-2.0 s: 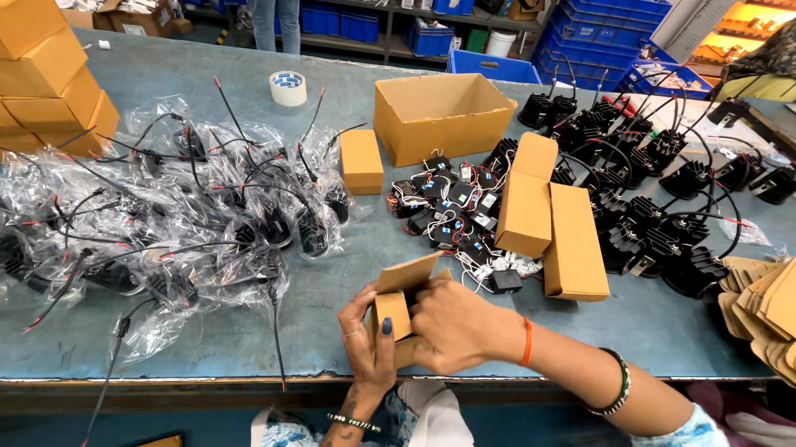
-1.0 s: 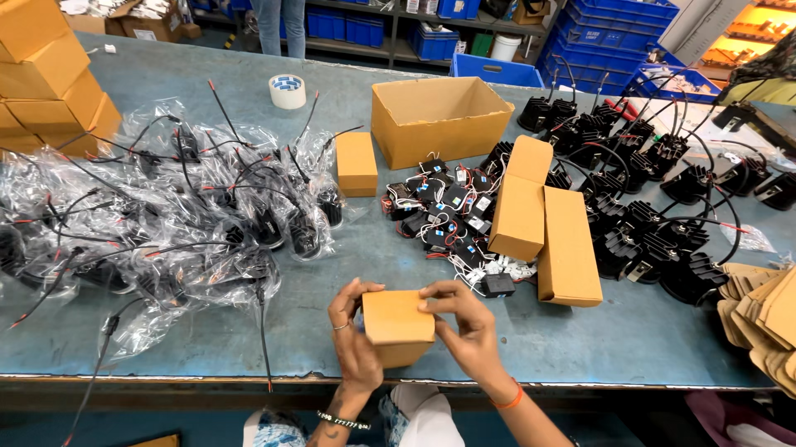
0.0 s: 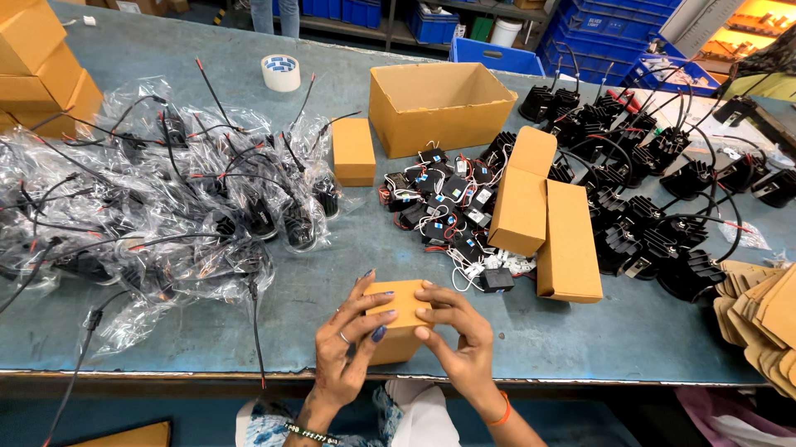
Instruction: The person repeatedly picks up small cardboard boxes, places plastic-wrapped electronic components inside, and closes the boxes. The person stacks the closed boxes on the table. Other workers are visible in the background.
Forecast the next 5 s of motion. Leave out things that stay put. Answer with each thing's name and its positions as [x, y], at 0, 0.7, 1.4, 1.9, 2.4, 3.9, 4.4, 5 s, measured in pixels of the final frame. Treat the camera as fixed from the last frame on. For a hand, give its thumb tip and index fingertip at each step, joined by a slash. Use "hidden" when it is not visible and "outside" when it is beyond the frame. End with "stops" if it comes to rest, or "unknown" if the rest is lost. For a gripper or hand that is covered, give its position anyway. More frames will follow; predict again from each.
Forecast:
small brown cardboard box: [396, 319] [392, 331] [375, 112] [354, 128] stops
small brown cardboard box: hidden [536, 165] [536, 165] [536, 165] [536, 165] [306, 291] [320, 278] [384, 298]
plastic-wrapped black light fixture: [298, 226] [298, 226] hidden hidden hidden [274, 209] [371, 209] [389, 266]
left hand: [381, 328]/[393, 316] [398, 354]/[392, 332] [377, 162]/[396, 110] [384, 146]/[358, 121] [396, 143]/[362, 113] [320, 326]/[277, 298] [328, 316]/[286, 275] [386, 323]/[357, 273]
right hand: [416, 332]/[419, 316] [418, 346]/[418, 337] [442, 307]/[439, 305] [438, 308]/[437, 306] [435, 308]/[436, 307] [278, 229]/[275, 187] [376, 190]/[382, 183] [395, 245]/[402, 224]

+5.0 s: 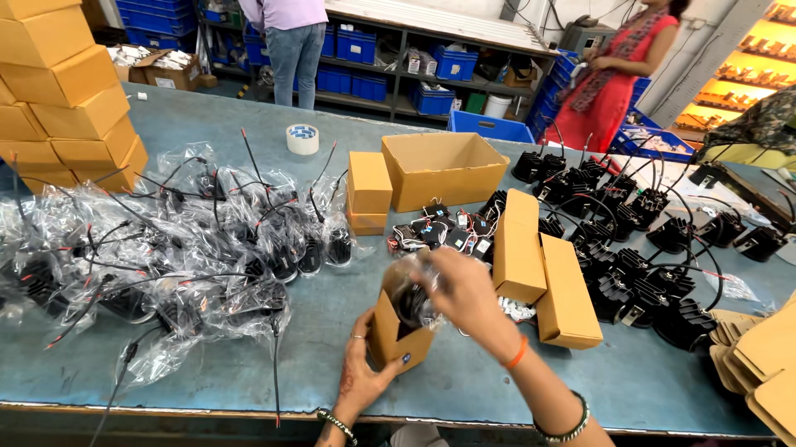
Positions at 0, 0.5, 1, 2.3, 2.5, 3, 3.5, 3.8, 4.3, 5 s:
left hand: [404, 355]/[378, 308] [403, 357]/[376, 307] [409, 323]/[375, 271] [393, 314]/[383, 296] [393, 318]/[390, 302] [391, 329]/[396, 297] [382, 318]/[392, 289] [401, 325]/[393, 285] [414, 325]/[414, 304] [413, 301]/[416, 294]
right hand: [417, 279]/[422, 262] [402, 298]/[385, 260] [402, 286]/[407, 259] [437, 314]/[413, 310] [443, 282]/[449, 254] [421, 310]/[414, 286] [449, 335]/[429, 323] [431, 329]/[431, 303] [430, 332]/[434, 305] [437, 318]/[434, 303]

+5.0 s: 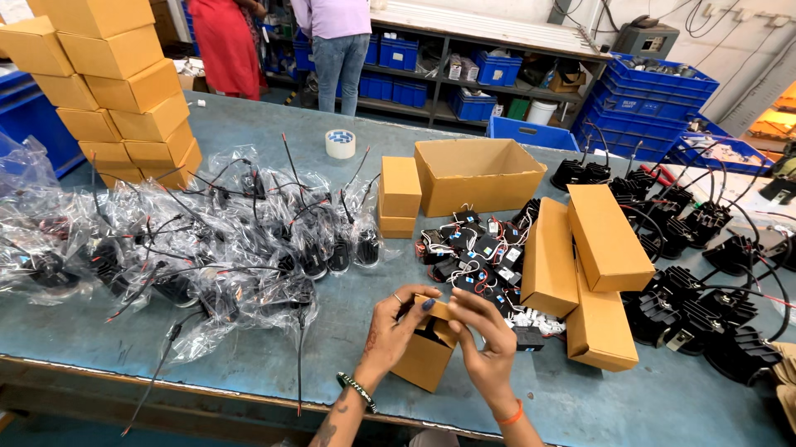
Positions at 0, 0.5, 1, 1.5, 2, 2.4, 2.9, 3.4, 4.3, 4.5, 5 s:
small brown cardboard box: [424, 344] [428, 342] [431, 340] [430, 340] [436, 343] [428, 144] [408, 154] [404, 155] stops
small brown cardboard box: [609, 238] [609, 238] [609, 238] [609, 238] [609, 238] [609, 238] [609, 238] [609, 238] [636, 235] [625, 230] [469, 323]
left hand: [431, 302]/[435, 296] [424, 316]/[434, 314] [416, 326]/[434, 319] [438, 344]/[438, 306] [434, 350]/[456, 310] [430, 163]/[446, 124] [416, 167]/[428, 142] [413, 186]/[424, 155] [628, 261]/[671, 260] [593, 259]/[626, 240] [416, 352]/[422, 331]
right hand: [453, 320]/[451, 305] [448, 337]/[448, 320] [454, 344]/[444, 329] [469, 360]/[469, 331] [471, 340]/[468, 334] [465, 344]/[462, 339] [462, 343]/[460, 339] [462, 343]/[460, 338] [465, 345]/[465, 341] [474, 336]/[467, 330] [495, 338]/[486, 309]

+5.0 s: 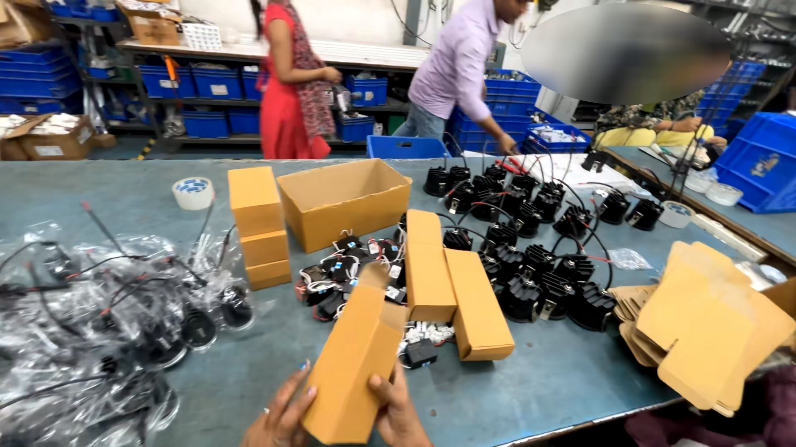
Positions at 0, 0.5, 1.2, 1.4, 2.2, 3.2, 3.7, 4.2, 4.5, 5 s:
small brown cardboard box: [354, 364] [301, 384] [262, 371] [256, 377] [255, 377] [231, 400] [240, 403] [237, 404] [236, 411] [236, 411]
plastic-wrapped black light fixture: [234, 307] [234, 307] [234, 307] [234, 307] [234, 307] [234, 307] [231, 308] [232, 295] [188, 217] [344, 434]
left hand: [306, 414]/[304, 390] [307, 420]/[277, 354] [280, 404]/[242, 353] [280, 407]/[230, 347] [282, 424]/[219, 372] [184, 374]/[185, 352] [235, 298]/[245, 284] [235, 285]/[227, 284] [188, 231]/[165, 197] outside/[333, 395]
right hand: [375, 376]/[371, 342] [303, 425]/[343, 351] [296, 422]/[320, 358] [294, 424]/[318, 361] [293, 425]/[309, 367] [310, 428]/[315, 383] [330, 410]/[325, 372] [319, 408]/[319, 377] [326, 403]/[328, 378] outside/[341, 375]

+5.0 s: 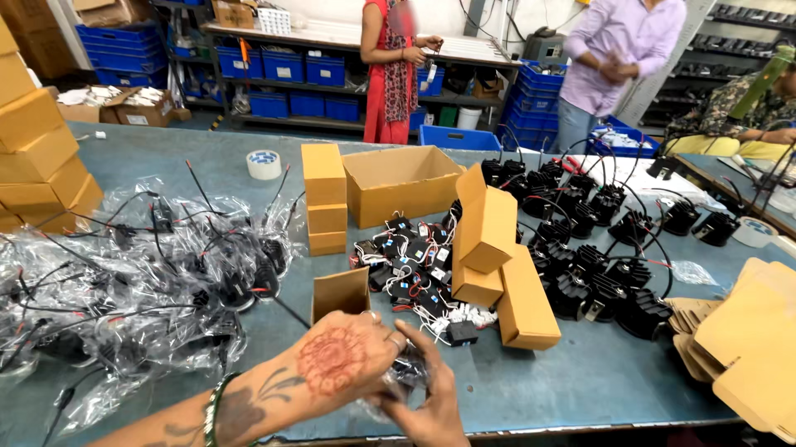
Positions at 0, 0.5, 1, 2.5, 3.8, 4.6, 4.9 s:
small brown cardboard box: [341, 304] [341, 304] [327, 340] [330, 333] [339, 341] [345, 338] [352, 343]
plastic-wrapped black light fixture: [398, 372] [425, 304] [319, 312] hidden hidden hidden hidden
left hand: [381, 379]/[395, 336] [287, 293]/[254, 243] [299, 317]/[301, 279] [316, 332]/[326, 307] [318, 330]/[325, 312] [346, 328]/[339, 307] [345, 338]/[340, 305]
right hand: [374, 400]/[398, 324] [420, 313]/[436, 286] [333, 327]/[331, 290] [315, 395]/[356, 360] [349, 338]/[347, 334] [353, 317]/[347, 292] [359, 325]/[361, 305]

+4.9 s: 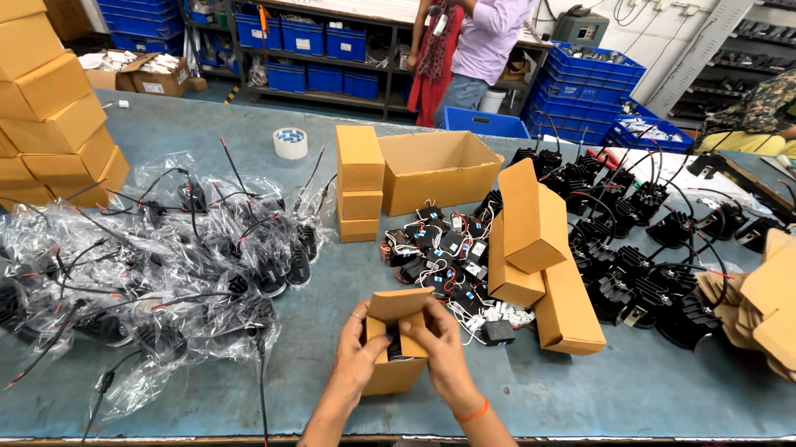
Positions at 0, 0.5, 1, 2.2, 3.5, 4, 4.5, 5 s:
small brown cardboard box: [396, 345] [394, 352] [395, 351] [388, 308] [339, 268] [339, 268] [347, 291] [356, 300]
plastic-wrapped black light fixture: [307, 240] [307, 240] [307, 240] [307, 240] [314, 232] [295, 222] [296, 251] [319, 252]
left hand: [386, 338]/[381, 302] [375, 332]/[387, 328] [372, 353]/[393, 342] [386, 338]/[397, 277] [344, 207]/[347, 201] [317, 217]/[313, 216] [327, 242]/[317, 233] [340, 257]/[337, 245]
right hand: [404, 327]/[404, 304] [415, 357]/[414, 342] [419, 355]/[411, 344] [451, 350]/[446, 342] [437, 351]/[434, 347] stops

